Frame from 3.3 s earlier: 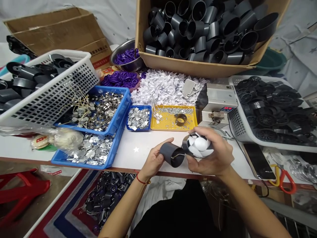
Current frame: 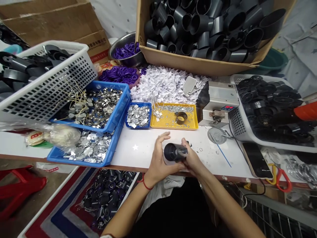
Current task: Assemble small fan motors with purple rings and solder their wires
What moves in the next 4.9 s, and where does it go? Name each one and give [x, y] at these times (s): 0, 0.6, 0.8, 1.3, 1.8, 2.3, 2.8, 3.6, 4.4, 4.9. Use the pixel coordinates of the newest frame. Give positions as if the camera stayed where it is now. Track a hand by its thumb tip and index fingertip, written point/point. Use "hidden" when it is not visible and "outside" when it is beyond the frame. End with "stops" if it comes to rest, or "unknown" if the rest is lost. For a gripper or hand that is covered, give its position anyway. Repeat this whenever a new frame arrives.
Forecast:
black housing with white fan: [179, 153] [165, 139] stops
black housing with white fan: [188, 144] [188, 144] [190, 144] [197, 163] [185, 171] [187, 156] [205, 145] [218, 125] [175, 151] [204, 149]
black cylindrical sleeve: hidden hidden hidden hidden hidden hidden hidden [187, 141] [173, 149] [165, 153]
left hand: [186, 161]/[174, 141] [171, 161]/[164, 157] [189, 152]/[187, 138] [195, 178]/[194, 148] [202, 186]/[191, 152] [190, 162]/[186, 154] [196, 158]/[196, 166] [182, 138]/[183, 131] [170, 165]/[184, 167] [157, 144]/[166, 147]

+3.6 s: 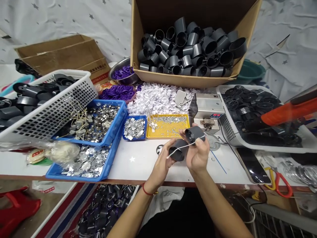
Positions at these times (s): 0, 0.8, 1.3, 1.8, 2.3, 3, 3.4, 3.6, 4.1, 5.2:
black housing with white fan: [195, 136] [162, 160] [187, 156] [201, 157] [185, 158] [190, 153] [181, 149] [178, 150] [173, 154] [186, 162]
black cylindrical sleeve: [178, 151] [167, 159] [160, 164] [166, 169] [170, 203] [171, 170] [168, 167] [166, 166] [162, 163] [174, 162]
left hand: [173, 148]/[175, 141] [165, 176]/[180, 178] [151, 155]/[160, 158] [162, 160]/[167, 162] [186, 191]/[179, 201] [163, 173]/[170, 154] [166, 175]/[165, 156] [167, 176]/[163, 157] [166, 174]/[158, 157] [175, 163]/[176, 156]
right hand: [193, 136]/[192, 124] [157, 163]/[165, 146] [187, 159]/[194, 142] [192, 163]/[206, 141] [183, 166]/[181, 146] [183, 165]/[189, 138] [176, 156]/[175, 137] [172, 157]/[172, 137] [167, 159]/[168, 139] [185, 162]/[186, 156]

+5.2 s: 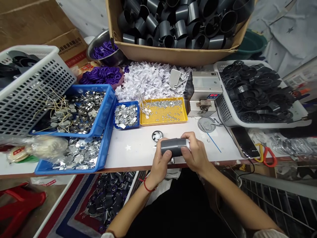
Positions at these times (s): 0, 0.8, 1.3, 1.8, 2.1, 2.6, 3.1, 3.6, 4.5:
black housing with white fan: [181, 147] [177, 156] [177, 153] [172, 140] [171, 136] [171, 136] [171, 136] [171, 136] [173, 141]
round black grille cap: hidden hidden hidden hidden hidden hidden [180, 142] [180, 150] [173, 138]
left hand: [170, 149]/[171, 142] [189, 162]/[183, 148] [185, 157]/[174, 142] [178, 167]/[173, 169] [171, 139]/[173, 128] [171, 140]/[171, 128] [178, 145]/[175, 149] [177, 149]/[176, 150] [172, 143]/[171, 134]
right hand: [181, 147]/[181, 141] [172, 149]/[176, 160] [181, 140]/[176, 152] [160, 144]/[168, 133] [207, 104]/[206, 97] [235, 88]/[236, 88] [184, 139]/[178, 134] [179, 155]/[182, 141] [169, 143]/[173, 133]

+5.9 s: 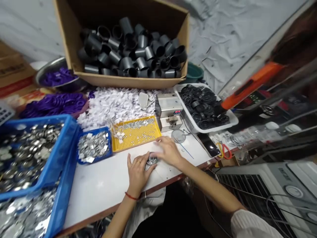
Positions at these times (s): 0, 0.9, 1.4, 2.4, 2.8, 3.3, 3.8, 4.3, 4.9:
black housing with white fan: [138, 167] [138, 167] [138, 167] [140, 172] [140, 172] [140, 169] [142, 167] [143, 178] [140, 178]
black housing with white fan: [151, 161] [151, 165] [151, 165] [151, 165] [151, 165] [151, 165] [158, 162] [153, 166] [149, 167]
round black grille cap: [152, 159] [151, 163] [151, 163] [151, 163] [151, 163] [151, 163] [158, 161] [152, 164] [148, 166]
round black grille cap: hidden hidden [151, 169] [140, 168] [140, 169] [140, 166] [141, 167] [142, 177] [139, 177]
left hand: [155, 162]/[151, 150] [147, 157]/[146, 149] [147, 161]/[150, 157] [152, 171]/[143, 160] [150, 171]/[143, 161] [149, 171]/[142, 157] [146, 172]/[141, 163] [141, 188]/[136, 171] [38, 203]/[35, 206]
right hand: [156, 143]/[157, 136] [202, 111]/[201, 108] [161, 170]/[150, 153] [145, 172]/[142, 160] [143, 174]/[144, 160] [142, 173]/[144, 161] [156, 168]/[154, 153] [155, 169]/[147, 159] [166, 174]/[162, 166]

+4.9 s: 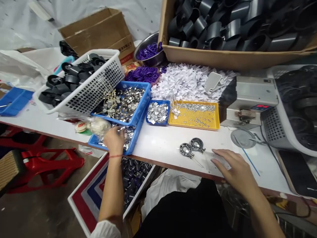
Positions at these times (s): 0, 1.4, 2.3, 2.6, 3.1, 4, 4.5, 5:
black housing with white fan: [186, 150] [186, 150] [186, 148] [186, 149] [187, 148] [187, 148] [188, 146] [193, 144]
black housing with white fan: [197, 145] [197, 143] [197, 142] [197, 142] [197, 142] [197, 142] [197, 142] [203, 141]
round black grille cap: [197, 143] [198, 141] [197, 141] [197, 141] [197, 141] [197, 141] [197, 141] [204, 140]
round black grille cap: [186, 149] [186, 149] [186, 147] [186, 148] [187, 147] [187, 147] [188, 145] [193, 143]
small silver metal plate: hidden [186, 145] [187, 147] [186, 147] [187, 147] [187, 147] [188, 145] [192, 144]
small silver metal plate: hidden hidden hidden hidden hidden [190, 150] [207, 143] [200, 140]
left hand: [127, 129]/[125, 130] [188, 145]/[187, 144] [189, 153]/[184, 132] [192, 154]/[183, 133] [129, 129]/[127, 130] [190, 151]/[186, 149] [200, 154]/[194, 130] [197, 145]/[197, 135]
right hand: [214, 161]/[212, 151] [191, 152]/[194, 139] [188, 148]/[192, 148] [188, 147]/[189, 148] [202, 147]/[204, 139] [190, 160]/[195, 147] [205, 148]/[206, 144] [200, 142]/[201, 140]

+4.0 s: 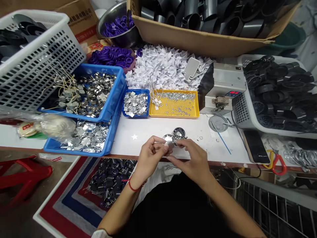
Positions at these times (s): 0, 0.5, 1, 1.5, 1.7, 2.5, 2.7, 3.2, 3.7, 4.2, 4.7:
black housing with white fan: [168, 140] [169, 139] [174, 136] [174, 136] [174, 136] [177, 136] stops
round black grille cap: [168, 139] [169, 138] [174, 136] [174, 136] [174, 135] [177, 136] stops
small silver metal plate: [170, 145] [186, 134] [180, 132] [180, 132] [179, 133] [182, 131] stops
thin blue stick tool: [224, 143] [224, 143] [224, 143] [224, 143] [224, 143] [233, 129] [232, 123] [244, 123] [236, 127] [247, 125] [208, 132]
left hand: [170, 146]/[166, 143] [181, 146]/[174, 122] [178, 137]/[178, 127] [181, 138]/[178, 129] [179, 138]/[178, 126] [182, 137]/[181, 131] [181, 137]/[180, 131] [181, 137]/[181, 131] [181, 137]/[180, 131] [186, 138]/[179, 125] [185, 140]/[181, 127]
right hand: [171, 155]/[175, 140] [185, 139]/[186, 136] [180, 134]/[182, 131] [182, 135]/[181, 133] [182, 135]/[180, 132] [226, 127]/[223, 125] [228, 120]/[223, 122] [248, 121]/[238, 121] [234, 125]/[226, 127] [263, 125]/[250, 126] [215, 131]/[207, 134]

